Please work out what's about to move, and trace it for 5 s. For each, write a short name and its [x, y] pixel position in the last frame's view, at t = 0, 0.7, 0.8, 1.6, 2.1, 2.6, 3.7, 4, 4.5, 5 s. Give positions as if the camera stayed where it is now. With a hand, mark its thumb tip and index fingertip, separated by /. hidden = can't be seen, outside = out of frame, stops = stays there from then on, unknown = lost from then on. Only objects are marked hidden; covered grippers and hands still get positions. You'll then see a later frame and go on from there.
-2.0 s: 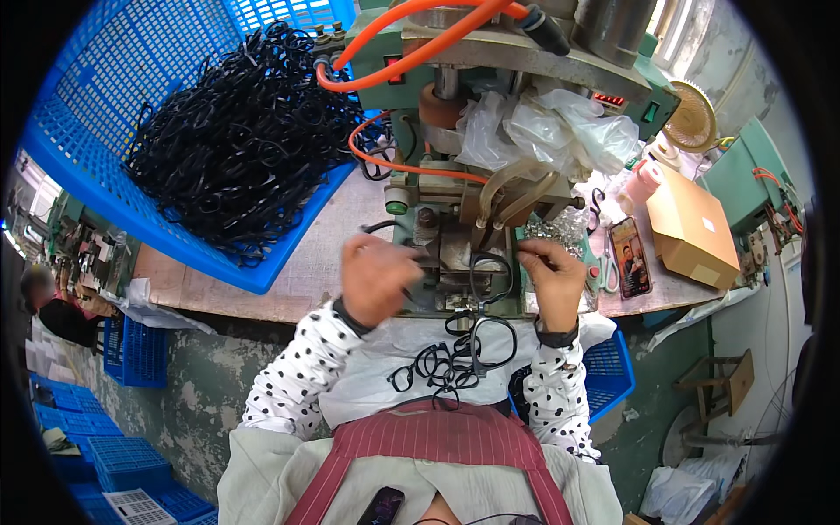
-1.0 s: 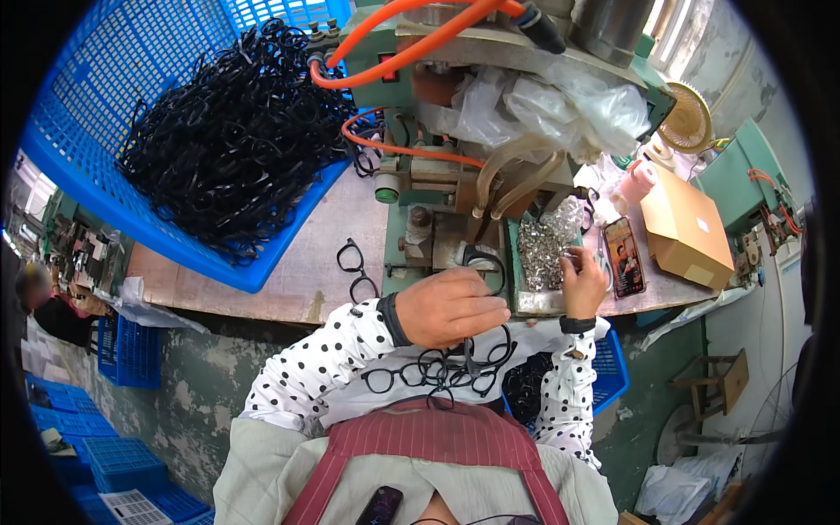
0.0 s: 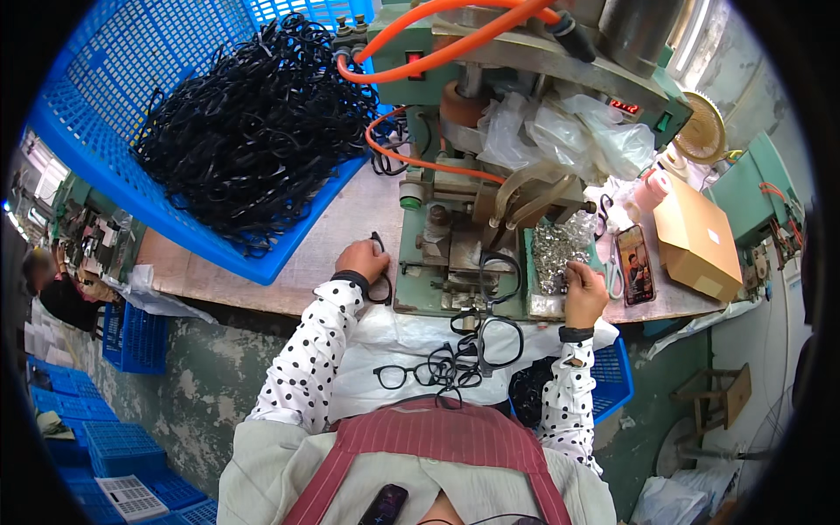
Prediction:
black eyeglass frame: [379, 269] [478, 274] [477, 269] [440, 242] [498, 312] stops
bunch of black eyeglass frames: hidden hidden hidden hidden hidden [312, 150] [364, 173] [346, 195] [346, 195] [362, 203]
left hand: [386, 252]/[372, 258] [488, 324]/[518, 302] [489, 328]/[518, 305] [440, 260]/[462, 222] [487, 325]/[520, 311] [349, 164]/[331, 139] [387, 209]/[396, 190] [218, 105]/[190, 104] [229, 130]/[198, 114] [329, 186]/[351, 149]
right hand: [569, 270]/[571, 265] [506, 262]/[508, 245] [501, 255]/[507, 239] [489, 248]/[522, 217] [556, 263]/[567, 253] [575, 264]/[578, 265] stops

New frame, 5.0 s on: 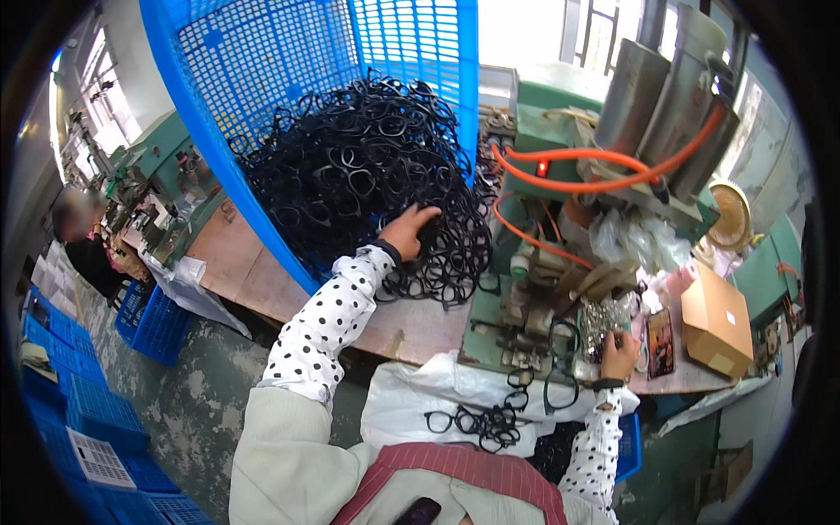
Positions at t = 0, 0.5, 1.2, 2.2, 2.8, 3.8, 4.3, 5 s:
black eyeglass frame: hidden hidden [430, 322] [543, 370] [554, 364] [544, 368] [546, 368] hidden
black eyeglass frame: hidden hidden hidden hidden hidden [417, 275] [458, 283] [556, 364]
bunch of black eyeglass frames: [444, 260] [457, 277] [470, 285] stops
left hand: [411, 238]/[437, 210] [419, 264]/[439, 244] [444, 301]/[434, 273] [540, 374]/[572, 366] [546, 381]/[572, 367] [433, 269]/[421, 260] [457, 264]/[461, 263] [544, 375]/[570, 364]
right hand: [611, 335]/[614, 337] [609, 333]/[613, 334] [601, 330]/[603, 322] [604, 316]/[621, 303] [611, 332]/[613, 333] [591, 325]/[593, 317] [556, 317]/[579, 297] [598, 338]/[606, 331]

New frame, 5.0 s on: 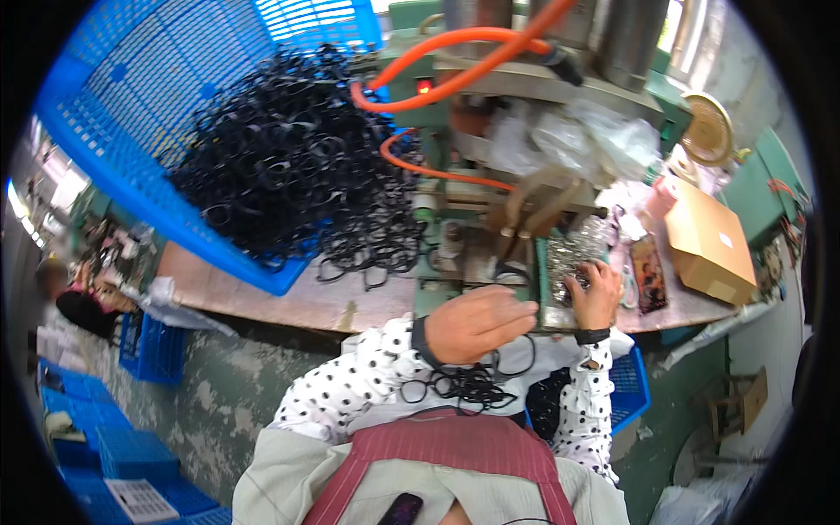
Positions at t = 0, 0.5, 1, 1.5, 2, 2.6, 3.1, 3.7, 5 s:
black eyeglass frame: hidden hidden [368, 249] [365, 240] [432, 210] [513, 324] [517, 319] [515, 319] hidden
black eyeglass frame: hidden hidden hidden hidden hidden hidden hidden [370, 252] [514, 323]
left hand: [504, 334]/[531, 319] [451, 288]/[448, 272] [362, 236]/[358, 249] [373, 239]/[373, 236] [439, 216]/[441, 205] [504, 337]/[532, 325] [503, 330]/[532, 319] [373, 241]/[362, 252] [506, 344]/[536, 331]
right hand: [576, 278]/[585, 269] [581, 277]/[585, 274] [590, 274]/[594, 270] [569, 256]/[568, 250] [508, 265]/[528, 251] [584, 258]/[596, 248] [585, 276]/[590, 279] [589, 275]/[592, 271] [583, 256]/[602, 241]

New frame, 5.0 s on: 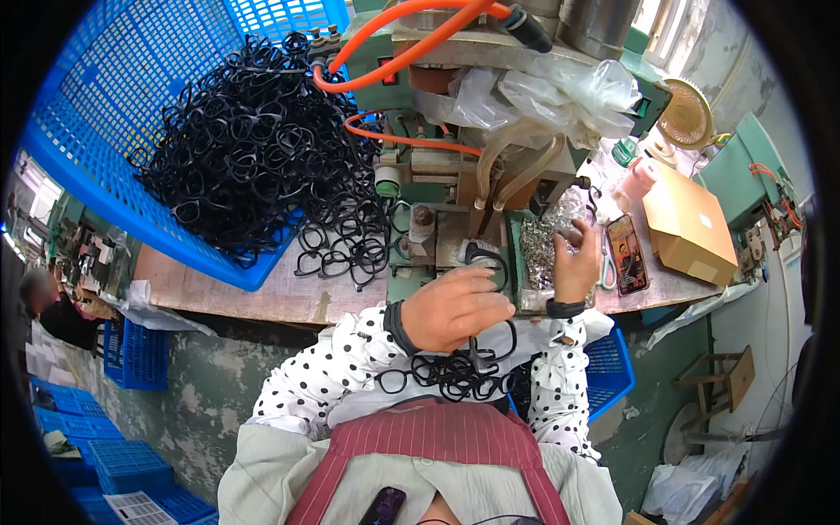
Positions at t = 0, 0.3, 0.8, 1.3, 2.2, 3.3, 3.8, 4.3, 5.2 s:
black eyeglass frame: hidden hidden hidden [328, 201] [477, 331] [488, 306] [488, 306] [494, 310] hidden
black eyeglass frame: hidden hidden hidden hidden hidden hidden [348, 226] [460, 268] [489, 306]
left hand: [481, 328]/[511, 314] [478, 318]/[507, 307] [402, 234]/[386, 221] [326, 199]/[328, 199] [481, 344]/[500, 334] [390, 260]/[378, 244] [354, 231]/[347, 228] [478, 309]/[498, 284] [480, 322]/[510, 309]
right hand: [557, 237]/[575, 221] [547, 262]/[556, 254] [557, 252]/[560, 249] [556, 254]/[559, 249] [476, 242]/[504, 215] [566, 256]/[567, 250] [550, 254]/[552, 248] [494, 256]/[510, 233] [557, 268]/[567, 261]

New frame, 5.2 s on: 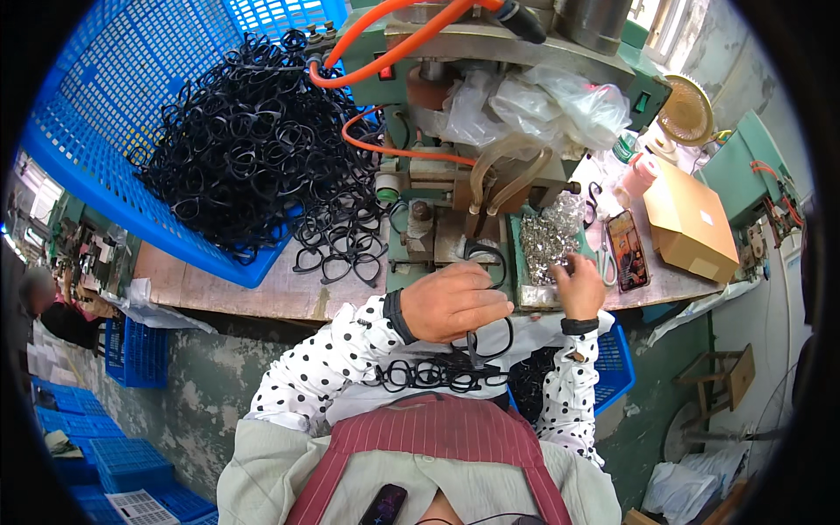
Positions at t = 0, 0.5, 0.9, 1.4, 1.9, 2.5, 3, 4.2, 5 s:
black eyeglass frame: hidden hidden [388, 222] [415, 249] [480, 318] [429, 255] [483, 300] [485, 302] hidden
black eyeglass frame: hidden hidden hidden hidden hidden hidden hidden [384, 244] [476, 325]
left hand: [478, 318]/[509, 304] [402, 233]/[398, 215] [387, 215]/[392, 203] [437, 283]/[451, 273] [478, 332]/[506, 320] [442, 272]/[463, 244] [471, 318]/[507, 302] [376, 242]/[379, 230] [480, 342]/[498, 328]
right hand: [558, 264]/[567, 257] [566, 252]/[568, 251] [566, 254]/[566, 249] [518, 247]/[518, 233] [475, 239]/[504, 207] [476, 237]/[507, 203] [543, 254]/[551, 247] [540, 241]/[541, 229] [476, 235]/[505, 209]

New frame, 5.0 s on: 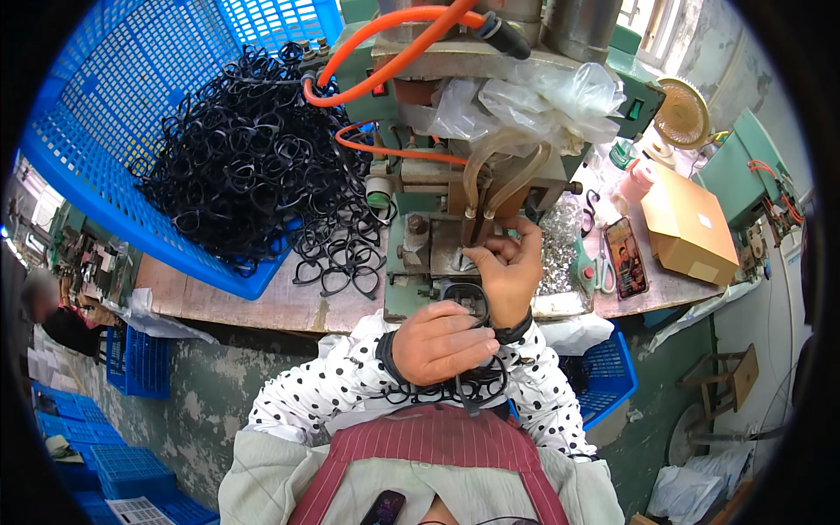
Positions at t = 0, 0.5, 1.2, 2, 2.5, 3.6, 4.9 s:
black eyeglass frame: [472, 336] [420, 259] [484, 311] [486, 314] [486, 314] hidden hidden
black eyeglass frame: hidden hidden hidden [327, 235] [456, 275] [485, 313] [484, 314]
left hand: [477, 353]/[493, 340] [430, 283]/[444, 256] [475, 323]/[500, 310] [334, 234]/[332, 224] [470, 315]/[486, 291] [473, 327]/[502, 318] [458, 311]/[482, 294]
right hand: [471, 247]/[500, 221] [474, 245]/[502, 223] [553, 266]/[559, 265] [565, 259]/[567, 254] [509, 257]/[506, 245] [550, 263]/[555, 259] [510, 253]/[519, 239]

